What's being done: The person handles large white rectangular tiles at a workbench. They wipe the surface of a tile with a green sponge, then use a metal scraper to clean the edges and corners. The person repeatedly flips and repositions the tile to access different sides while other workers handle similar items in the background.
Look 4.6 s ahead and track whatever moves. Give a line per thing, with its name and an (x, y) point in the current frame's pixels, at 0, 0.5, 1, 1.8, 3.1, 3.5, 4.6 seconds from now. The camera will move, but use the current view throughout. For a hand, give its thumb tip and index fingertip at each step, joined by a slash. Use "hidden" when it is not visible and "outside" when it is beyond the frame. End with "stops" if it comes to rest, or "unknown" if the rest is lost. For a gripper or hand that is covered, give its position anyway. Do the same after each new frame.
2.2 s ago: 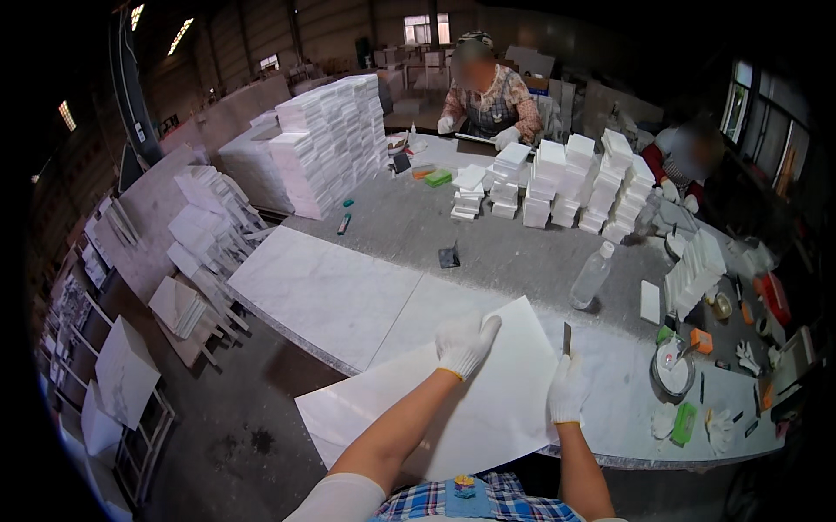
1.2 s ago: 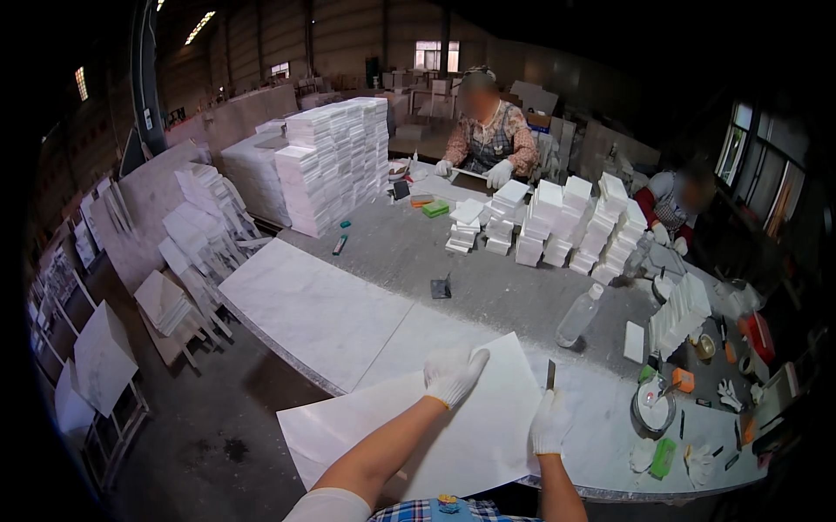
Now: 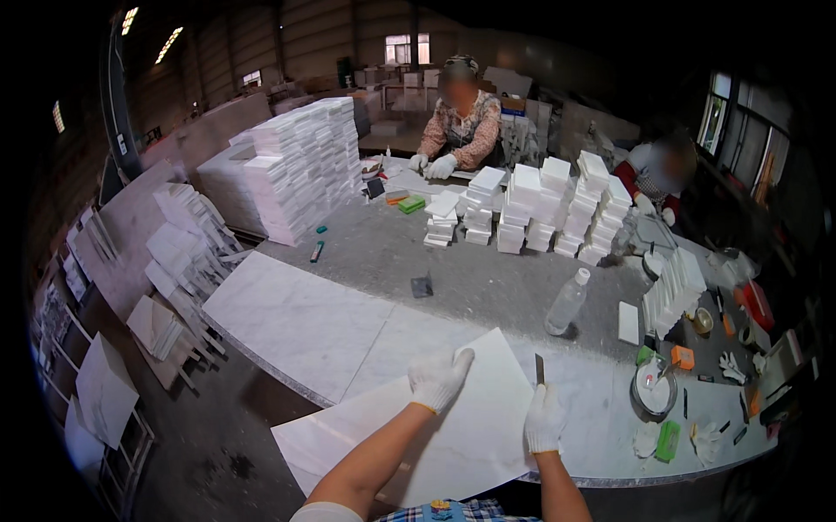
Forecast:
large white rectangular tile: (415, 432) (424, 432) (438, 424) (442, 420) (432, 424) (431, 424) (421, 425)

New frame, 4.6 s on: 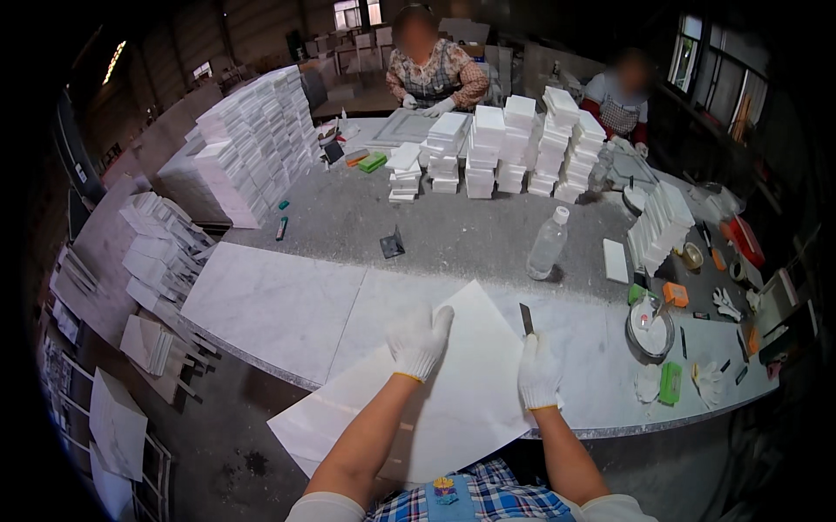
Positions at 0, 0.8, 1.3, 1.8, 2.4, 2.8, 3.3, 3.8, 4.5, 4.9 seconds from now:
large white rectangular tile: (411, 394) (414, 395) (417, 391) (410, 391) (415, 397) (424, 383) (438, 366) (461, 365) (478, 357) (469, 362)
flat metal scraper blade: (526, 320) (528, 315) (529, 311) (532, 307) (532, 328) (558, 328) (572, 333) (593, 327) (573, 317) (577, 328)
left hand: (447, 310)/(429, 322) (444, 309)/(428, 319) (386, 331)/(382, 338) (381, 335)/(370, 343) (391, 357)/(379, 367) (401, 341)/(386, 350) (433, 321)/(412, 333) (454, 321)/(432, 332) (528, 302)/(496, 303) (540, 316)/(505, 319)
right hand: (532, 336)/(531, 336) (530, 335)/(531, 333) (531, 331)/(533, 329) (535, 329)/(537, 330) (530, 348)/(533, 337) (536, 340)/(536, 334) (552, 343)/(554, 344) (577, 335)/(575, 336) (561, 331)/(560, 334) (564, 344)/(565, 346)

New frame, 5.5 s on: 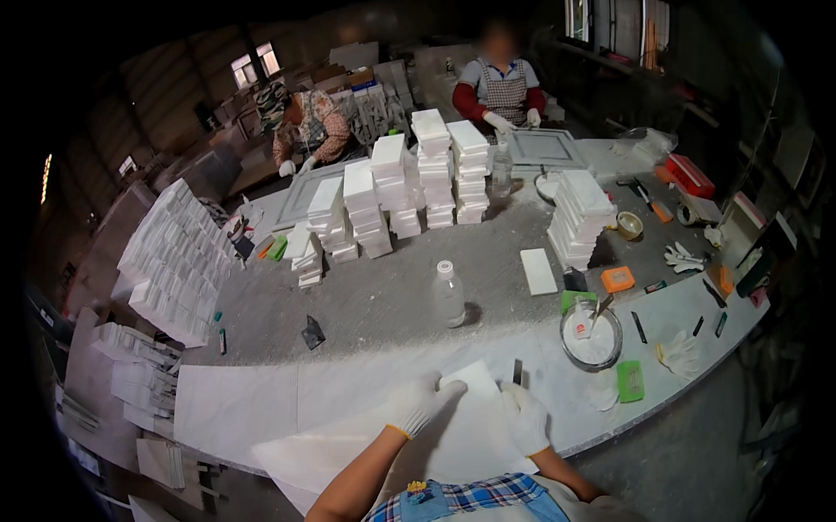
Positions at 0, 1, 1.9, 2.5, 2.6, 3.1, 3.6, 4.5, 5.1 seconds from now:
large white rectangular tile: (405, 444) (407, 439) (410, 436) (410, 435) (410, 434) (408, 433) (409, 434) (402, 447) (383, 448)
flat metal scraper blade: (517, 372) (487, 343) (483, 364) (486, 362) (485, 362) (488, 360) (484, 363) (484, 347) (354, 346)
left hand: (462, 387)/(436, 393) (464, 385)/(442, 382) (465, 368)/(457, 383) (465, 368)/(455, 386) (465, 369)/(454, 386) (460, 367)/(454, 383) (464, 368)/(454, 387) (465, 373)/(451, 376) (502, 390)/(487, 387)
right hand: (506, 396)/(505, 388) (507, 340)/(507, 335) (505, 360)/(492, 356) (511, 358)/(496, 355) (510, 358)/(496, 355) (510, 356)/(496, 352) (507, 357)/(497, 357) (509, 344)/(504, 337) (370, 368)/(352, 375)

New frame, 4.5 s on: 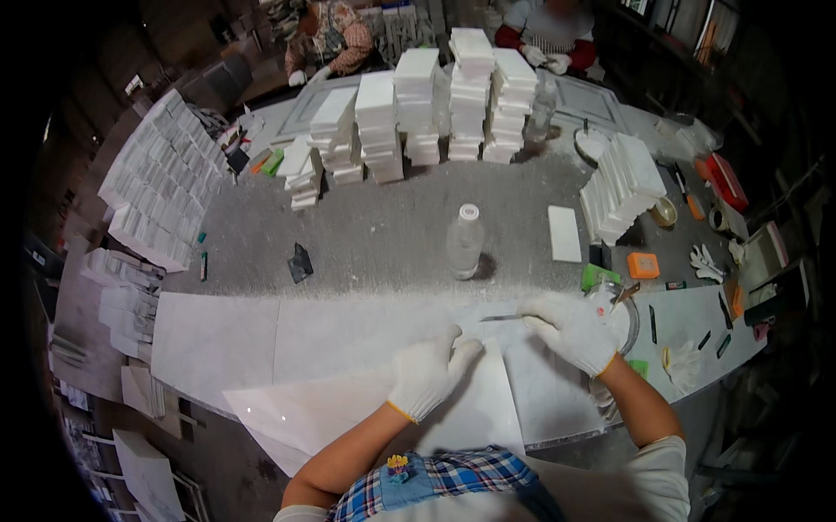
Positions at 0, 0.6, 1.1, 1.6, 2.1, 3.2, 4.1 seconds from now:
large white rectangular tile: (389, 418) (368, 419) (358, 413) (375, 421) (384, 415) (399, 408) (397, 408)
flat metal scraper blade: (503, 317) (349, 318) (353, 347) (514, 279) (476, 302) (479, 343) (478, 345)
left hand: (475, 344)/(456, 341) (516, 376)/(498, 367) (498, 396)/(482, 390) (453, 366)/(435, 341) (441, 370)/(409, 377) (443, 379)/(413, 371) (440, 381)/(411, 371)
right hand: (533, 321)/(528, 311) (368, 354)/(342, 355) (373, 378)/(351, 390) (533, 291)/(523, 296) (497, 299)/(496, 308) (493, 334)/(484, 335) (494, 336)/(482, 335)

